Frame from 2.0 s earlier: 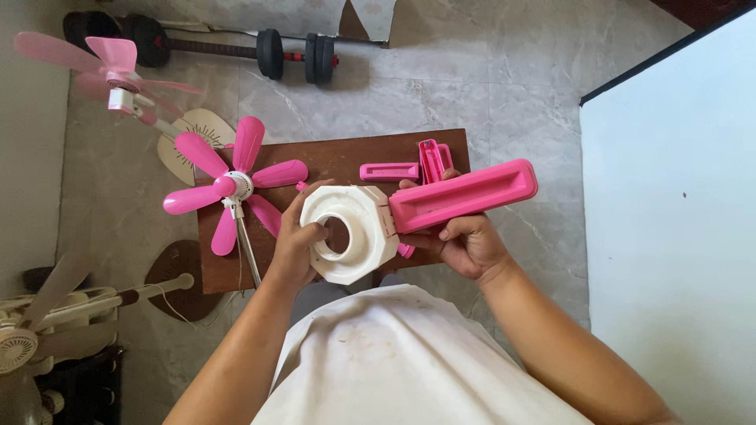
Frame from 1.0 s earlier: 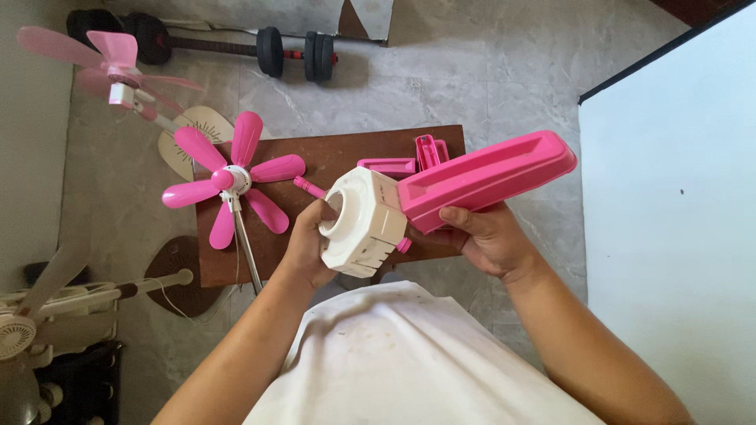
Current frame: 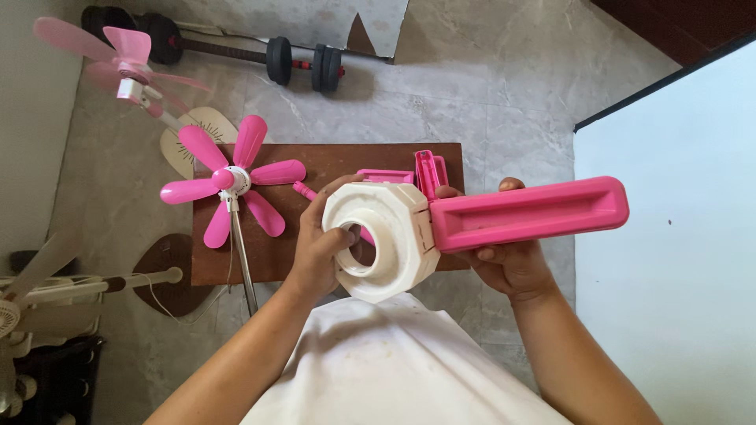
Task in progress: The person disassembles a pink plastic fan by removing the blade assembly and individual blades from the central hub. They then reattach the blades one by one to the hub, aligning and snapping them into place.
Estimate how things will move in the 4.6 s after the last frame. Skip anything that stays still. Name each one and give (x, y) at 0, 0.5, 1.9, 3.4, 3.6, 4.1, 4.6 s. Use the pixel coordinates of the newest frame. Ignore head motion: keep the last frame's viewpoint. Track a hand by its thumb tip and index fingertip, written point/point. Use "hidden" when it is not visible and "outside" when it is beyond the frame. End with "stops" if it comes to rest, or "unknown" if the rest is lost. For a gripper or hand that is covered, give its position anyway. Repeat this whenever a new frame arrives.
white octagonal plastic hub: (380, 240) (383, 243) (386, 251) (395, 256) (388, 262) (399, 243) (389, 241)
pink plastic fan leg: (528, 214) (536, 212) (453, 156) (388, 127) (411, 135) (434, 112) (409, 121)
left hand: (346, 240)/(358, 180) (352, 240)/(361, 181) (395, 252)/(397, 199) (392, 197)/(394, 174) (389, 190)/(383, 191) (397, 200)/(389, 191) (381, 197)/(384, 198)
right hand: (480, 252)/(498, 190) (507, 229)/(506, 187) (443, 178)/(437, 159) (414, 200)/(395, 190) (420, 201)/(397, 197) (426, 197)/(415, 165) (411, 194)/(396, 176)

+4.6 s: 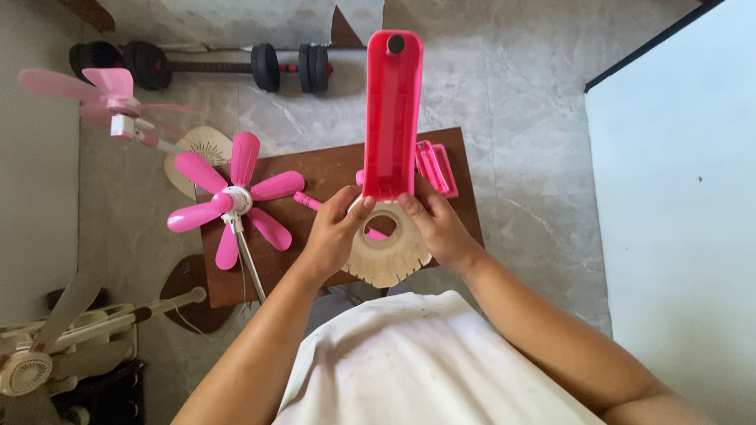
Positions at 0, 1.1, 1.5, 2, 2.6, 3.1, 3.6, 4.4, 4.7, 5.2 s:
white octagonal plastic hub: (385, 244) (313, 226) (314, 213) (335, 174) (356, 190) (366, 198) (366, 234) (356, 194) (357, 194) (357, 207)
pink plastic fan leg: (391, 114) (214, 192) (202, 199) (301, 292) (347, 324) (379, 321) (210, 216) (247, 98) (228, 93) (224, 135)
pink plastic fan leg: (431, 166) (433, 147) (398, 121) (344, 149) (405, 203) (409, 152) (274, 88) (427, 157) (442, 151) (353, 135)
left hand: (371, 199)/(377, 198) (269, 221)/(274, 212) (291, 223)/(278, 206) (332, 225)/(295, 163) (369, 267)/(343, 185) (382, 277)/(367, 183) (341, 268)/(346, 200) (373, 194)/(313, 150) (368, 185)/(304, 144) (355, 184)/(306, 161)
right hand: (401, 194)/(385, 174) (433, 183)/(460, 159) (424, 178)/(418, 157) (391, 173)/(400, 135) (421, 206)/(441, 147) (427, 178)/(447, 134) (385, 187)/(389, 137) (385, 191)/(406, 142) (387, 187)/(412, 140) (366, 184)/(371, 167)

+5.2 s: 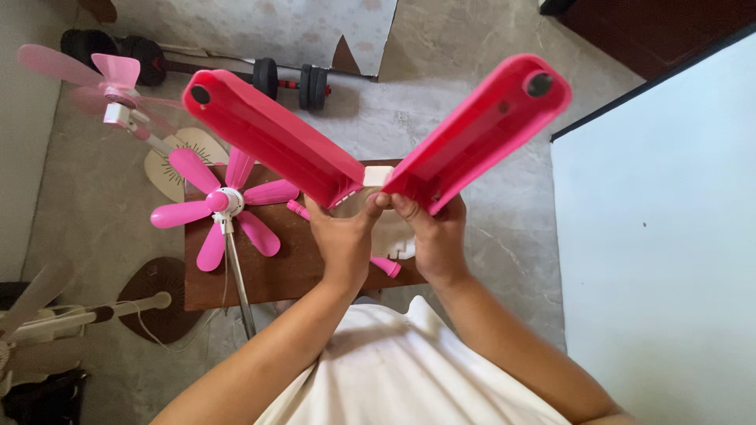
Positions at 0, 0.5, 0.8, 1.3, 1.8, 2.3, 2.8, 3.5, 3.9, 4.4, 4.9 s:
white octagonal plastic hub: (384, 215) (377, 217) (378, 213) (402, 207) (370, 275) (374, 301) (379, 296) (382, 273) (385, 278) (389, 289) (376, 254)
pink plastic fan leg: (274, 138) (285, 123) (277, 122) (408, 282) (416, 359) (418, 388) (436, 381) (334, 352) (252, 301) (278, 328) (259, 218)
pink plastic fan leg: (476, 135) (474, 144) (480, 126) (470, 148) (419, 181) (435, 200) (412, 194) (320, 159) (366, 147) (359, 182) (374, 145)
left hand: (386, 194)/(338, 171) (383, 194)/(355, 173) (383, 193)/(360, 170) (388, 264)/(377, 218) (364, 169)/(396, 151) (389, 195)/(401, 196) (372, 188)/(390, 196) (300, 162)/(360, 181) (325, 152)/(343, 151) (349, 291)/(355, 248) (372, 216)/(352, 212)
right hand: (398, 194)/(401, 180) (403, 213)/(401, 190) (405, 210)/(409, 185) (474, 144)/(453, 131) (429, 182)/(400, 167) (439, 206)/(405, 196) (423, 193)/(395, 189) (381, 222)/(374, 201) (383, 220)/(365, 215) (374, 256)/(365, 231) (396, 206)/(381, 207)

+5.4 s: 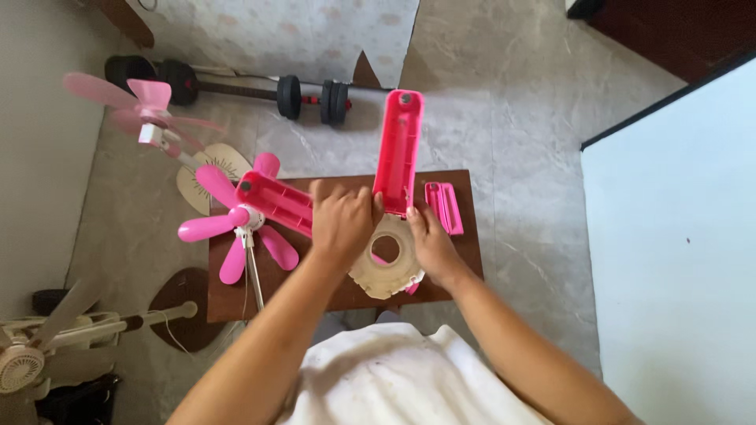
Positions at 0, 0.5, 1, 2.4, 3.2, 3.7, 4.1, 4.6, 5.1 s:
white octagonal plastic hub: (385, 256) (378, 217) (373, 232) (393, 288) (324, 265) (330, 246) (357, 241) (364, 230) (383, 227)
pink plastic fan leg: (283, 204) (323, 125) (312, 135) (293, 249) (313, 336) (317, 331) (323, 328) (331, 322) (345, 317)
pink plastic fan leg: (399, 151) (453, 133) (446, 149) (352, 216) (217, 277) (215, 276) (243, 265) (258, 281) (260, 276)
pink plastic fan leg: (433, 203) (433, 203) (433, 203) (433, 203) (445, 206) (454, 192) (444, 213) (456, 180) (491, 177)
left hand: (377, 193)/(361, 196) (386, 193)/(345, 172) (379, 194)/(326, 175) (370, 279)/(355, 259) (311, 279)/(300, 275) (317, 268)/(307, 256) (340, 264)/(332, 246) (349, 264)/(338, 232) (359, 268)/(348, 232)
right hand: (412, 207)/(402, 198) (419, 197)/(416, 183) (403, 218)/(417, 191) (387, 273)/(390, 237) (433, 233)/(441, 231) (457, 219)/(457, 214) (437, 219)/(440, 201) (429, 183)/(447, 173) (469, 193)/(478, 177)

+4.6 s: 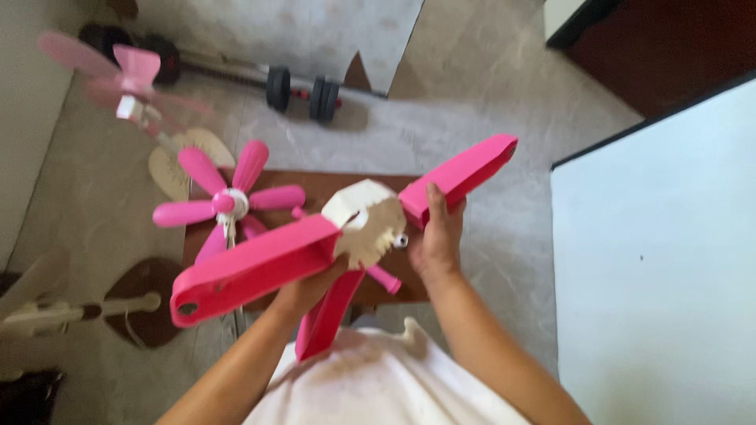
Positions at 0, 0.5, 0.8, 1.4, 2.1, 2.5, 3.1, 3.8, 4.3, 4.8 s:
white octagonal plastic hub: (364, 223) (384, 221) (392, 214) (402, 208) (403, 216) (408, 219) (438, 225) (447, 227) (440, 200) (403, 230)
pink plastic fan leg: (327, 314) (342, 309) (349, 304) (352, 299) (369, 309) (350, 322) (352, 331) (357, 330) (407, 303) (447, 280)
pink plastic fan leg: (254, 269) (258, 263) (266, 245) (282, 229) (264, 300) (296, 286) (351, 261) (364, 265) (483, 305) (402, 321)
pink plastic fan leg: (458, 179) (493, 177) (504, 177) (504, 173) (535, 160) (573, 152) (547, 142) (560, 147) (511, 150) (381, 155)
left hand: (348, 256)/(338, 224) (359, 261)/(349, 224) (366, 252)/(361, 230) (375, 245)/(370, 221) (377, 266)/(369, 217) (389, 263)/(379, 218) (416, 266)/(415, 209) (420, 259)/(436, 220) (380, 186)/(394, 156) (391, 149)/(402, 150)
right hand: (436, 180)/(450, 173) (479, 189)/(482, 177) (494, 185)/(494, 176) (509, 182)/(494, 172) (523, 191)/(521, 169) (526, 209)/(553, 156) (506, 195)/(538, 148) (503, 184)/(551, 142) (459, 200)/(459, 155) (388, 214)/(397, 147)

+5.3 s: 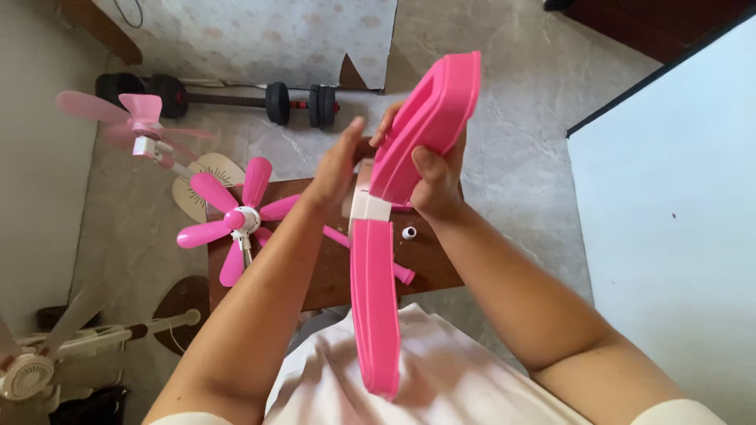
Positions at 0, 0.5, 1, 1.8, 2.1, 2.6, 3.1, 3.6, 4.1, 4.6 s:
white octagonal plastic hub: (369, 198) (378, 221) (364, 230) (335, 235) (314, 244) (332, 217) (359, 199) (349, 175) (358, 170) (361, 164)
pink plastic fan leg: (420, 267) (405, 275) (389, 284) (382, 269) (361, 270) (388, 246) (386, 238) (360, 208) hidden hidden
pink plastic fan leg: (374, 307) (372, 324) (343, 321) (310, 295) (297, 297) (318, 285) (316, 280) (298, 290) hidden hidden
pink plastic fan leg: (426, 128) (416, 140) (353, 136) (233, 247) (213, 260) (229, 228) (270, 217) (287, 248) (332, 266) (329, 272)
pink plastic fan leg: hidden hidden (448, 192) (448, 192) (457, 204) (483, 184) (451, 133) (432, 114) (457, 110) (471, 113)
left hand: (361, 123)/(393, 147) (377, 144)/(395, 143) (347, 161)/(365, 129) (306, 247)/(295, 234) (293, 261)/(281, 249) (308, 231)/(301, 222) (340, 218)/(331, 200) (341, 216)/(322, 178) (347, 210)/(329, 167) (353, 211)/(330, 165)
right hand: (416, 158)/(408, 108) (399, 171)/(406, 120) (340, 179)/(368, 124) (401, 196)/(407, 181) (453, 223)/(477, 207) (476, 200)/(482, 199) (427, 156)/(437, 136) (416, 126)/(452, 91) (439, 119)/(479, 84) (452, 118)/(492, 84)

